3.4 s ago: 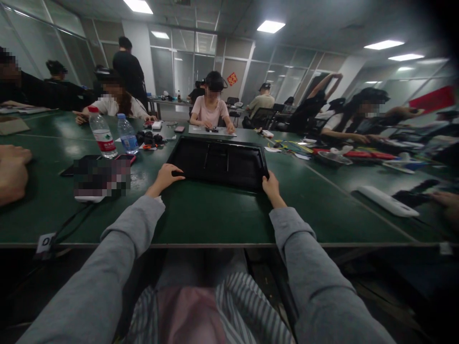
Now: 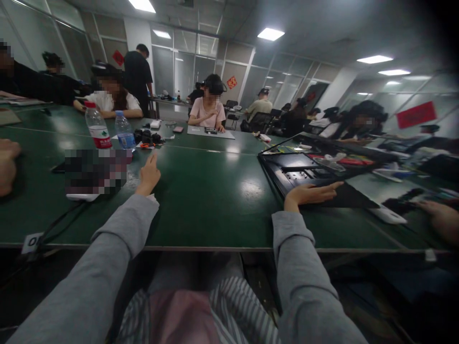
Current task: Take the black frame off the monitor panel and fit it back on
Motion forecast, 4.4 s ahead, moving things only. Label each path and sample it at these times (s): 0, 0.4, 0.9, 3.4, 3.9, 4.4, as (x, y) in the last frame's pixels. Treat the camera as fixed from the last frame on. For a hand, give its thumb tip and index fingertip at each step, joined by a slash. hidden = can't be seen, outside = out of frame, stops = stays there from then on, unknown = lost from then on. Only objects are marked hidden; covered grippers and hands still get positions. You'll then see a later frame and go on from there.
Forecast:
black rectangular bezel frame: (304, 164) (262, 143) (217, 151) (212, 164) (212, 144) (217, 153)
black monitor panel: (310, 180) (310, 180) (310, 180) (310, 178) (269, 166) hidden
left hand: (157, 168)/(159, 154) (160, 164)/(161, 158) (160, 161)/(157, 157) (180, 177)/(175, 176) (179, 167)/(172, 167) (180, 172)/(174, 168)

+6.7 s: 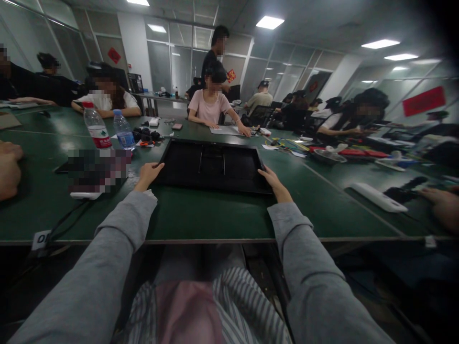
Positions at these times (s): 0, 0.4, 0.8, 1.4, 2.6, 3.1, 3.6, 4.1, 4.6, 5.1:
black rectangular bezel frame: (212, 166) (217, 164) (255, 160) (313, 172) (265, 145) (217, 150) (205, 163) (207, 168) (212, 167) (211, 166)
black monitor panel: (212, 166) (217, 164) (255, 160) (312, 172) stops
left hand: (163, 164)/(161, 167) (156, 162)/(156, 159) (157, 163)/(154, 159) (158, 164)/(156, 160) (158, 162)/(155, 158) (166, 160)/(161, 154) (159, 168)/(159, 165) (162, 170)/(161, 169) (176, 168)/(172, 164) (188, 179)/(181, 178)
right hand: (256, 171)/(257, 164) (262, 171)/(262, 164) (283, 174)/(291, 169) (315, 195)/(339, 196) (276, 165)/(287, 149) (268, 164)/(276, 156) (252, 173)/(252, 168) (255, 177)/(254, 172) stops

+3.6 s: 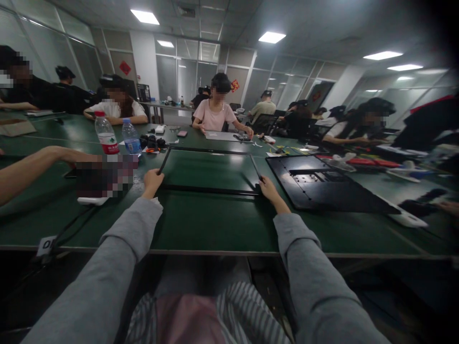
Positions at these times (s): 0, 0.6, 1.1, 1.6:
left hand: (164, 175)/(164, 172) (167, 176)/(166, 176) (181, 175)/(177, 171) (192, 186)/(186, 185)

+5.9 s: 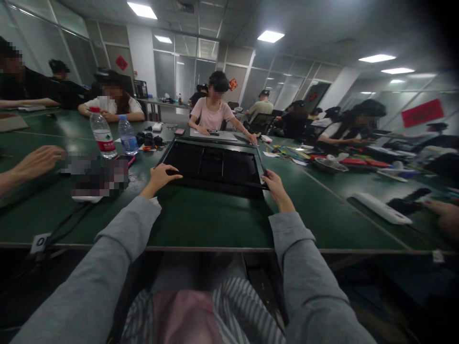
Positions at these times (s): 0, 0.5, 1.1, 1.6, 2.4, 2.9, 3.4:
black rectangular bezel frame: (214, 161) (213, 163) (213, 167) (214, 167) (213, 167) (211, 167) (213, 172)
left hand: (181, 176)/(177, 172) (180, 181)/(176, 178) (169, 169)/(168, 164) (167, 171)/(166, 168) (168, 169)/(166, 167) (164, 170)/(164, 166) (164, 170)/(165, 168)
right hand: (259, 173)/(262, 170) (260, 181)/(257, 173) (258, 182)/(258, 176) unknown

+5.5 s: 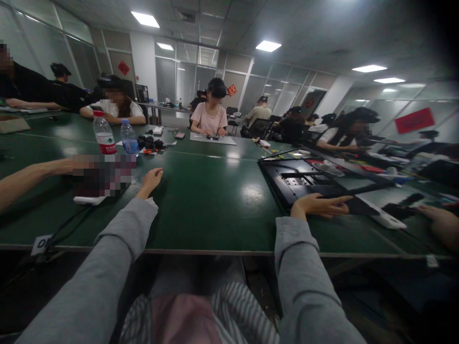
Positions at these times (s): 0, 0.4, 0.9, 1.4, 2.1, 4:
black rectangular bezel frame: (316, 174) (266, 155) (224, 158) (212, 172) (210, 179) (212, 174)
left hand: (161, 173)/(164, 170) (161, 171)/(161, 168) (173, 168)/(168, 166) (166, 171)/(165, 175) (166, 178)/(163, 179) (184, 187)/(180, 185)
right hand: (313, 192)/(339, 184) (286, 176)/(297, 165) (277, 175)/(286, 167) (255, 185)/(258, 178) stops

